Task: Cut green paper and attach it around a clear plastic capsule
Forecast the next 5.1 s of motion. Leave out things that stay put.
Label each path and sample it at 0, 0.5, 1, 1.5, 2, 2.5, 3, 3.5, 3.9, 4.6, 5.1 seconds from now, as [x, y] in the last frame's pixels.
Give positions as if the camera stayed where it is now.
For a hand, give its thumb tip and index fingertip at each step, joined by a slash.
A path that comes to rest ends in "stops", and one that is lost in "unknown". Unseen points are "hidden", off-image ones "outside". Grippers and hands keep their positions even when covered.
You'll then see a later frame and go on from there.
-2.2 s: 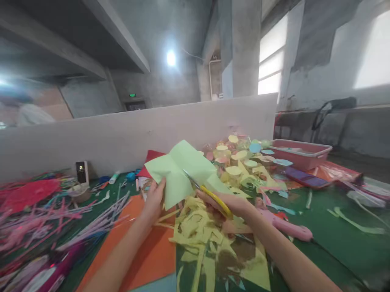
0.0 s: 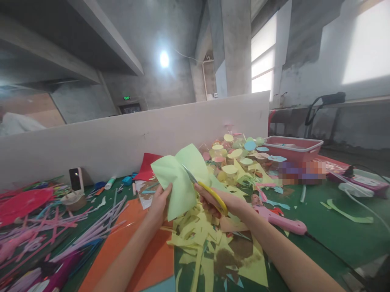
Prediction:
yellow-handled scissors: [206, 188] [205, 186] [205, 186] [205, 184] [205, 185] [206, 183] [206, 183] [205, 183] [206, 182] [206, 180] [207, 177]
light green paper sheet: [180, 177] [182, 176] [183, 178] [184, 179] [184, 181] [185, 179] [187, 182] [186, 183] [186, 184] [183, 190] [182, 191]
left hand: [175, 183]/[174, 178] [176, 184]/[176, 180] [177, 185]/[178, 180] [178, 185]/[178, 179] [180, 186]/[180, 180] [180, 186]/[180, 181] [182, 187]/[182, 184] [182, 188]/[183, 184] [185, 190]/[185, 184] [179, 187]/[181, 179] [182, 187]/[181, 184]
right hand: [193, 188]/[203, 202] [192, 188]/[205, 199] [192, 186]/[204, 199] [193, 182]/[201, 199] [195, 181]/[200, 198] [195, 180]/[201, 197] [195, 180]/[201, 196] [195, 180]/[200, 196] [196, 177]/[200, 195] [196, 176]/[200, 193] [195, 178]/[203, 188]

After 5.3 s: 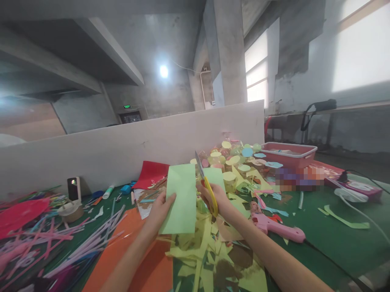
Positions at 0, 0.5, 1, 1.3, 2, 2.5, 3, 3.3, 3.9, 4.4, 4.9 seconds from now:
yellow-handled scissors: [207, 183] [201, 197] stops
light green paper sheet: [180, 199] [163, 188] [168, 191] [169, 191] [169, 193] [172, 196] [173, 196] [175, 197] [176, 200] [180, 203] [179, 204]
left hand: [179, 193]/[177, 190] [158, 184]/[159, 184] [162, 187]/[163, 190] [162, 187]/[162, 191] [162, 188]/[163, 191] [168, 190]/[169, 191] [168, 189]/[170, 189] [170, 190]/[171, 189] [172, 191]/[173, 188] [173, 194]/[176, 191] [175, 193]/[178, 190]
right hand: [195, 183]/[202, 194] [190, 201]/[203, 207] [188, 206]/[199, 211] [188, 204]/[200, 210] [188, 204]/[204, 214] [188, 206]/[204, 212] [188, 205]/[201, 211] [187, 203]/[202, 214] unknown

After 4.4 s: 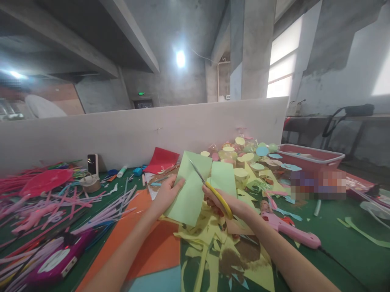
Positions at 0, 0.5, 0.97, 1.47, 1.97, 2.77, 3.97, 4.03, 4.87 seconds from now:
yellow-handled scissors: [211, 188] [212, 188] [213, 186] [212, 186] [217, 181] [212, 196] [215, 192] [211, 194] [217, 207]
light green paper sheet: [190, 189] [189, 190] [192, 195] [193, 200] [181, 192] [175, 187] [175, 180] [176, 180] [201, 194]
left hand: [185, 179]/[187, 177] [187, 179]/[188, 177] [191, 182]/[192, 181] [193, 185]/[194, 183] [179, 176]/[180, 176] [171, 173]/[168, 174] [167, 171]/[166, 169] [168, 171]/[167, 170] [191, 180]/[190, 178]
right hand: [200, 190]/[210, 201] [202, 184]/[213, 201] [202, 182]/[215, 205] [201, 184]/[213, 203] [205, 179]/[211, 194] [200, 202]/[216, 206] [206, 193]/[216, 199] [207, 196]/[215, 199] [208, 179]/[204, 178]

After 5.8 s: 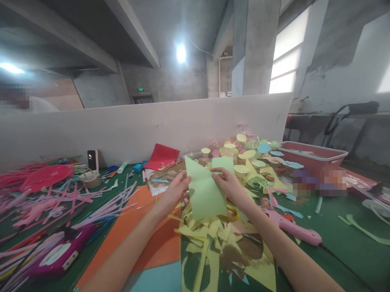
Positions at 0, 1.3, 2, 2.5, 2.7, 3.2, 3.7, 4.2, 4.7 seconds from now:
yellow-handled scissors: [230, 212] [230, 212] [230, 212] [230, 212] [230, 212] [230, 212] [230, 212] [213, 197] [213, 198]
light green paper sheet: [204, 191] [193, 173] [196, 174] [197, 176] [197, 176] [198, 172] [177, 169] stops
left hand: [194, 177]/[195, 174] [190, 176]/[190, 172] [195, 178]/[192, 174] [194, 178]/[191, 176] [194, 178]/[190, 178] [198, 179]/[197, 177] [177, 173]/[176, 173] [176, 172]/[175, 171] [179, 175]/[176, 171]
right hand: [212, 174]/[209, 173] [209, 175]/[208, 181] [211, 175]/[213, 171] [210, 174]/[211, 183] [210, 175]/[210, 183] [211, 172]/[209, 179] [219, 190]/[220, 190] [219, 203]/[223, 197] [219, 204]/[224, 199]

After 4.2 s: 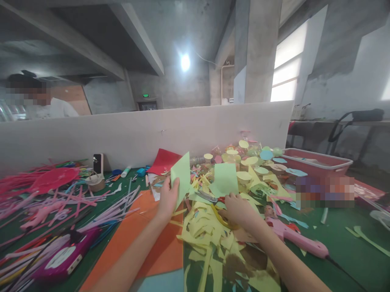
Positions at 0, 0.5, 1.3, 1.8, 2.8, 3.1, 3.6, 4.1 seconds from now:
yellow-handled scissors: [216, 204] [217, 205] [213, 193] [217, 191] [215, 198] [215, 197] [216, 196] [219, 193]
light green paper sheet: [181, 176] [181, 174] [178, 170] [180, 170] [186, 170] [185, 169] [190, 170] [197, 175]
left hand: [180, 177]/[179, 176] [183, 181]/[179, 177] [182, 178]/[181, 180] [183, 177]/[181, 176] [189, 180]/[188, 182] [189, 180]/[187, 183] [195, 181]/[191, 188] [199, 186]/[196, 194]
right hand: [222, 210]/[226, 203] [222, 210]/[227, 205] [210, 195]/[216, 199] [209, 192]/[218, 200] [203, 204]/[215, 209] [203, 202]/[217, 208] [201, 201]/[212, 207] [201, 197]/[211, 206]

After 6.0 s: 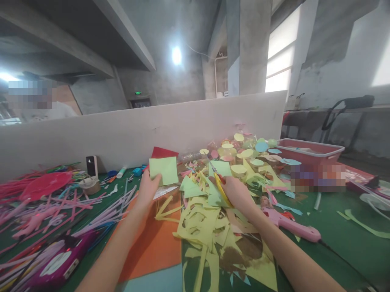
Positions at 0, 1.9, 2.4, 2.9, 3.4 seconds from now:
yellow-handled scissors: [219, 183] [221, 179] [238, 163] [262, 151] [258, 151]
light green paper sheet: [164, 171] [154, 197] stops
small light green paper square: [216, 195] [216, 195] [216, 195] [247, 200] [233, 200]
left hand: [161, 174]/[156, 169] [146, 194]/[148, 195] [160, 181]/[157, 176] [250, 216]/[240, 206] [212, 194]/[226, 186]
right hand: [209, 177]/[220, 190] [214, 177]/[224, 188] [226, 159]/[232, 174] [252, 144]/[247, 159] [245, 148]/[243, 160]

